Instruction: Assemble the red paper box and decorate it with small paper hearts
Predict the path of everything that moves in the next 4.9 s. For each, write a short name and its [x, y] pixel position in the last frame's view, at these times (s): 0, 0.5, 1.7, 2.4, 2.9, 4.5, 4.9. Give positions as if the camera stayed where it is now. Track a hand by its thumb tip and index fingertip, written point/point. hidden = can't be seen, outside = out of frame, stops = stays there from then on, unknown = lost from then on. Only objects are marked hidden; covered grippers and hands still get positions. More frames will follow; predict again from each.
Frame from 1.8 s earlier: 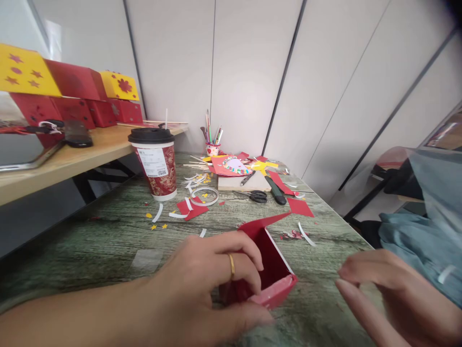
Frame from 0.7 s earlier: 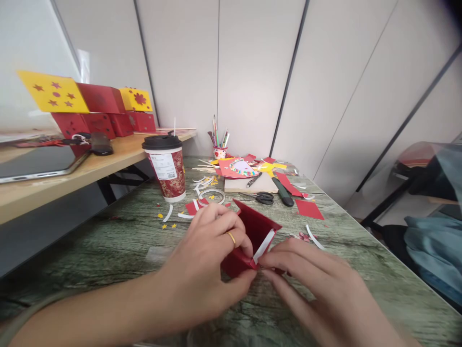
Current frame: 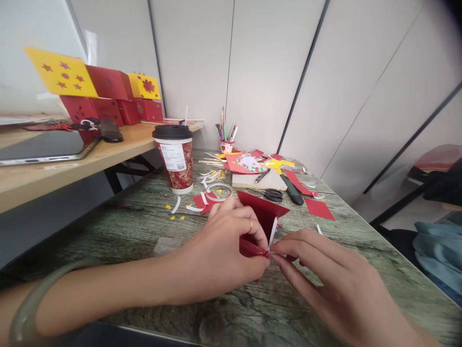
red paper box: [258, 229] [257, 234] [256, 234] [259, 230] [258, 231] [254, 241] [254, 245]
white tape backing strip: [273, 232] [272, 231] [271, 231] [329, 235] hidden hidden hidden
left hand: [261, 256]/[263, 258] [264, 255]/[266, 259] [260, 254]/[264, 260] [265, 248]/[267, 254] [258, 236]/[271, 237] [237, 235]/[243, 208] [241, 249]/[229, 210]
right hand: [284, 260]/[273, 255] [284, 256]/[273, 254] [283, 252]/[280, 255] [319, 218]/[322, 215] [300, 241]/[288, 231] [299, 221]/[291, 210] unknown

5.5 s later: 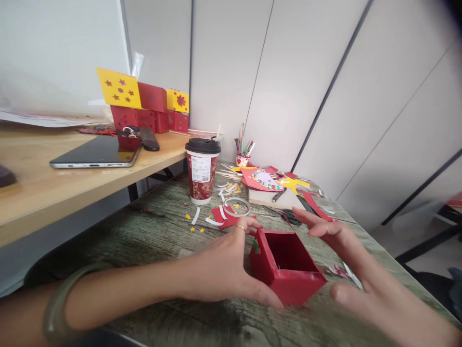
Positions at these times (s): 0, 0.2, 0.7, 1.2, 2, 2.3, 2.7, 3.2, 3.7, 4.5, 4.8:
red paper box: [286, 267] [283, 266] [288, 269] [289, 272] [289, 271] [288, 271] [286, 271] [285, 273] [284, 274] [286, 277] [296, 279]
left hand: [275, 309]/[262, 228] [288, 310]/[261, 228] [301, 316]/[273, 237] [305, 325]/[274, 239] [300, 321]/[272, 236] [300, 321]/[272, 237] [302, 318]/[272, 237] [308, 317]/[273, 237] [305, 314]/[274, 238] [297, 294]/[279, 240] [294, 288]/[277, 241]
right hand: [319, 282]/[307, 236] [306, 273]/[295, 236] [294, 285]/[284, 236] [289, 288]/[280, 239] [291, 302]/[275, 242] [288, 301]/[273, 241] [288, 300]/[271, 242] [288, 301]/[269, 248] [297, 307]/[268, 257] outside/[272, 269] unknown

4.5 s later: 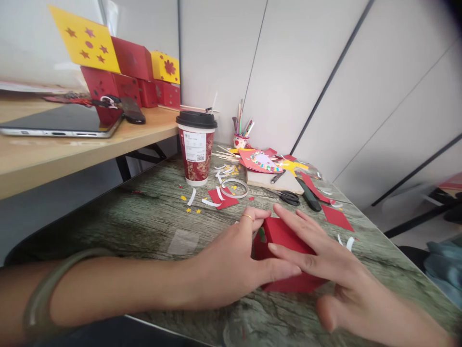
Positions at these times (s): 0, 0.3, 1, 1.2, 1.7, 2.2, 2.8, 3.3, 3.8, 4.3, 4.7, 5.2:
red paper box: [287, 254] [298, 256] [300, 258] [301, 258] [299, 259] [304, 262] [327, 249] [349, 239] [348, 237] [363, 277] [369, 251] [368, 277]
left hand: [300, 272]/[281, 219] [297, 266]/[278, 220] [296, 266]/[278, 221] [296, 265]/[279, 222] [295, 267]/[265, 203] [296, 273]/[275, 211] [279, 255]/[304, 207] [277, 237]/[336, 237] [284, 239]/[332, 247] [271, 240]/[314, 271] [311, 286]/[333, 182] [363, 338]/[385, 219]

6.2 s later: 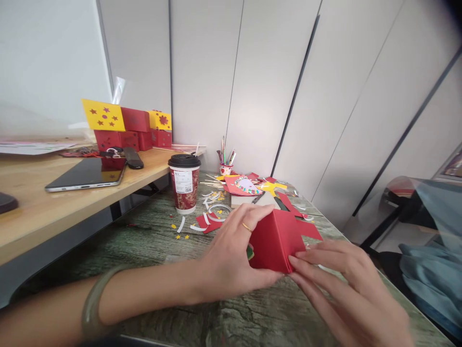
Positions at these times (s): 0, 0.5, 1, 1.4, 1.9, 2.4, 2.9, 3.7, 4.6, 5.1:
red paper box: [277, 243] [290, 233] [281, 246] [283, 263] [283, 255] [293, 253] [280, 260] [267, 245] stops
left hand: [277, 268]/[276, 207] [268, 276]/[293, 273] [282, 278]/[286, 213] [284, 283]/[297, 230] [280, 279]/[290, 222] [274, 299]/[289, 222] [272, 250]/[283, 230] [262, 259]/[274, 241] [251, 251]/[270, 239] [252, 252]/[269, 236]
right hand: [300, 272]/[293, 254] [291, 261]/[314, 209] [294, 295]/[313, 216] [293, 249]/[294, 234] [283, 284]/[291, 216] [298, 267]/[297, 222] [290, 242]/[279, 232] [271, 257]/[272, 228] [259, 254]/[261, 225] [265, 254]/[263, 226]

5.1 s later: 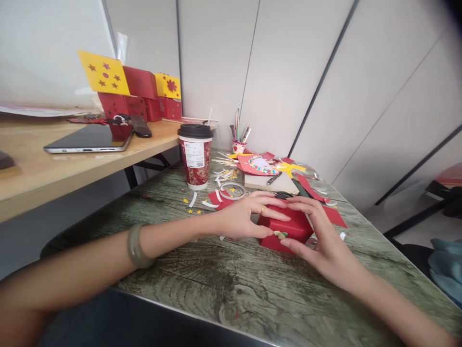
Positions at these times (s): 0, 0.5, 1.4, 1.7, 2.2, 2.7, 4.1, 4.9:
left hand: [270, 233]/[291, 219] [279, 239]/[291, 220] [273, 234]/[292, 220] [269, 232]/[292, 220] [273, 233]/[291, 220] [272, 233]/[292, 222] [271, 235]/[292, 221] [274, 238]/[291, 220]

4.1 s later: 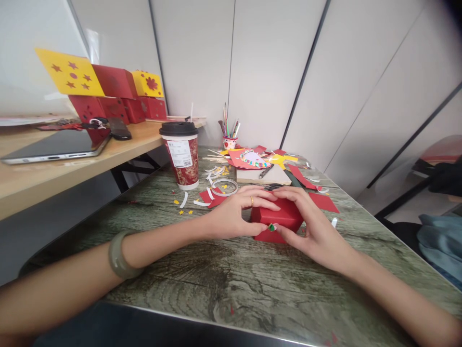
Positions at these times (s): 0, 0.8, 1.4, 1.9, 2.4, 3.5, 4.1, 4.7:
right hand: [280, 225]/[273, 196] [281, 227]/[272, 198] [271, 230]/[270, 197] [272, 228]/[269, 197] [277, 228]/[270, 197] [277, 225]/[269, 199] [285, 228]/[270, 198] [283, 228]/[270, 197]

